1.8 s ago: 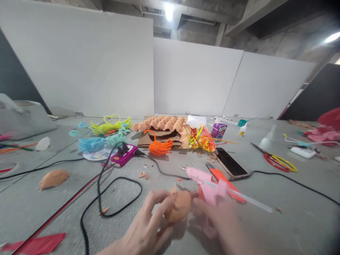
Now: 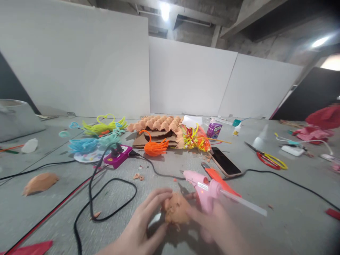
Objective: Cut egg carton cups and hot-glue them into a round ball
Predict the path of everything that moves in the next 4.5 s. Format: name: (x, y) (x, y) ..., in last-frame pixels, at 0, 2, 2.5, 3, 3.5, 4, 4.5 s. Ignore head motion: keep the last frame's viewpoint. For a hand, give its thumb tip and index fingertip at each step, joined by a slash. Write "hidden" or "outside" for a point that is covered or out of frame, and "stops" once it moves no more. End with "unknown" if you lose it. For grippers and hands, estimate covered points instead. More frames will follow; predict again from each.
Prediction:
pink hot glue gun: (203, 188) hidden hidden (225, 195) (231, 188) (220, 193) (220, 192)
egg carton ball: (177, 210) (182, 231) (181, 234) (181, 219) (175, 204) stops
left hand: (163, 221)/(176, 198) (177, 236)/(183, 214) (177, 247)/(184, 221) (174, 226)/(177, 206) (170, 210)/(171, 192) (170, 212)/(173, 192) (171, 215)/(174, 195)

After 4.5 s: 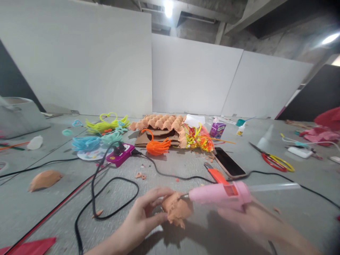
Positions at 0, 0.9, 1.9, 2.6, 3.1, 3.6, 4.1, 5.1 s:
pink hot glue gun: (224, 195) (225, 193) (225, 189) (227, 177) (189, 174) stops
egg carton ball: (177, 208) (177, 208) (176, 204) (159, 182) (159, 182) (164, 189) (166, 190) (167, 194)
left hand: (173, 216)/(175, 196) (171, 215)/(173, 196) (171, 210)/(173, 193) (156, 188)/(154, 177) (152, 191)/(152, 178) (152, 201)/(159, 187) (151, 205)/(163, 190) (154, 206)/(162, 198)
right hand: (216, 210)/(201, 199) (215, 211)/(207, 206) (215, 204)/(211, 204) (219, 182)/(223, 190) (198, 177)/(196, 173) (191, 178)/(192, 174) (173, 204)/(172, 187) (170, 200)/(173, 187)

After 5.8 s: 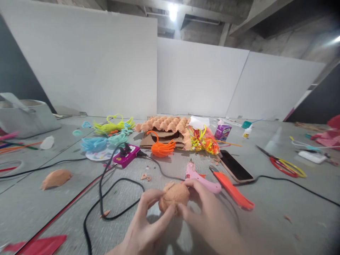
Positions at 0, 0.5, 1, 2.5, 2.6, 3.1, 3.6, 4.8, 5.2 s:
egg carton ball: (174, 198) (174, 198) (174, 197) (175, 198) (175, 198) (176, 198) (176, 198) (176, 196) (168, 185)
left hand: (159, 215)/(177, 209) (160, 215)/(177, 209) (160, 213)/(175, 206) (162, 212)/(177, 205) (161, 212)/(177, 205) (162, 212)/(177, 205) (163, 211)/(177, 204) (164, 210)/(169, 192) (164, 194)/(165, 183)
right hand: (182, 206)/(181, 191) (181, 207)/(180, 191) (182, 204)/(181, 191) (182, 204)/(181, 193) (183, 203)/(181, 193) (182, 203)/(180, 194) (182, 202)/(181, 193) (182, 198)/(181, 190) (182, 190)/(182, 182)

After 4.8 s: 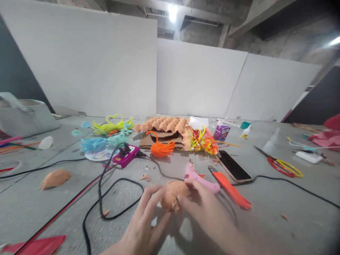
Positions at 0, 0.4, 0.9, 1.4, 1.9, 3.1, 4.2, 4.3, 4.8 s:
egg carton ball: (175, 196) (167, 184) (175, 195) (175, 208) (165, 194) (172, 192) (174, 194) (174, 193) (174, 196)
left hand: (163, 209)/(168, 191) (163, 194)/(164, 182) (171, 205)/(170, 191) (168, 232)/(175, 186) (167, 208)/(157, 178) (163, 194)/(165, 185) (168, 196)/(163, 188) (172, 204)/(164, 189) (168, 199)/(161, 187)
right hand: (181, 197)/(180, 190) (181, 190)/(181, 182) (176, 205)/(173, 186) (182, 224)/(174, 178) (177, 209)/(178, 191) (186, 194)/(176, 189) (180, 196)/(178, 187) (180, 196)/(178, 186) (175, 203)/(170, 194)

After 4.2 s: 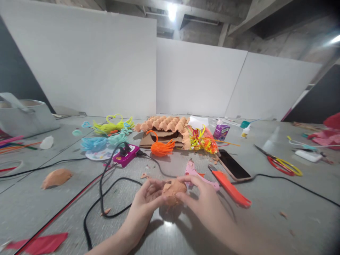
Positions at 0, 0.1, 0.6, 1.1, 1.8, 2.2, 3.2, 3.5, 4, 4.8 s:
egg carton ball: (174, 192) (174, 191) (174, 194) (171, 191) (169, 193) (167, 193) (171, 201) (171, 202) (171, 204) (180, 186)
left hand: (169, 194)/(163, 187) (172, 202)/(164, 188) (169, 197)/(161, 185) (168, 201)/(166, 197) (168, 207)/(161, 177) (171, 203)/(166, 184) (172, 212)/(168, 191) (173, 215)/(169, 192) (176, 220)/(170, 193) (157, 189)/(155, 183)
right hand: (180, 194)/(178, 186) (180, 195)/(178, 185) (175, 201)/(170, 192) (179, 200)/(173, 204) (180, 195)/(179, 204) (179, 191)/(181, 203) (184, 191)/(184, 202) (184, 188)/(182, 196) (188, 192)/(182, 198) (192, 176)/(188, 182)

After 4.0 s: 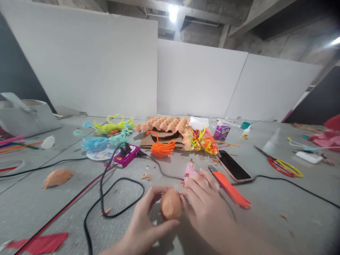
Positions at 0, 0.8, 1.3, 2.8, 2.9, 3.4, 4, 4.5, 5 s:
egg carton ball: (171, 205) (180, 187) (181, 185) (175, 207) (175, 207) (175, 208) (175, 203) (176, 209) (175, 207)
left hand: (176, 220)/(170, 194) (157, 190)/(155, 184) (164, 197)/(168, 200) (163, 214)/(169, 209) (162, 214)/(169, 208) (161, 216)/(171, 205) (162, 213)/(168, 200) (160, 223)/(170, 199) (171, 226)/(168, 186)
right hand: (188, 193)/(183, 199) (192, 177)/(188, 183) (193, 175)/(189, 182) unknown

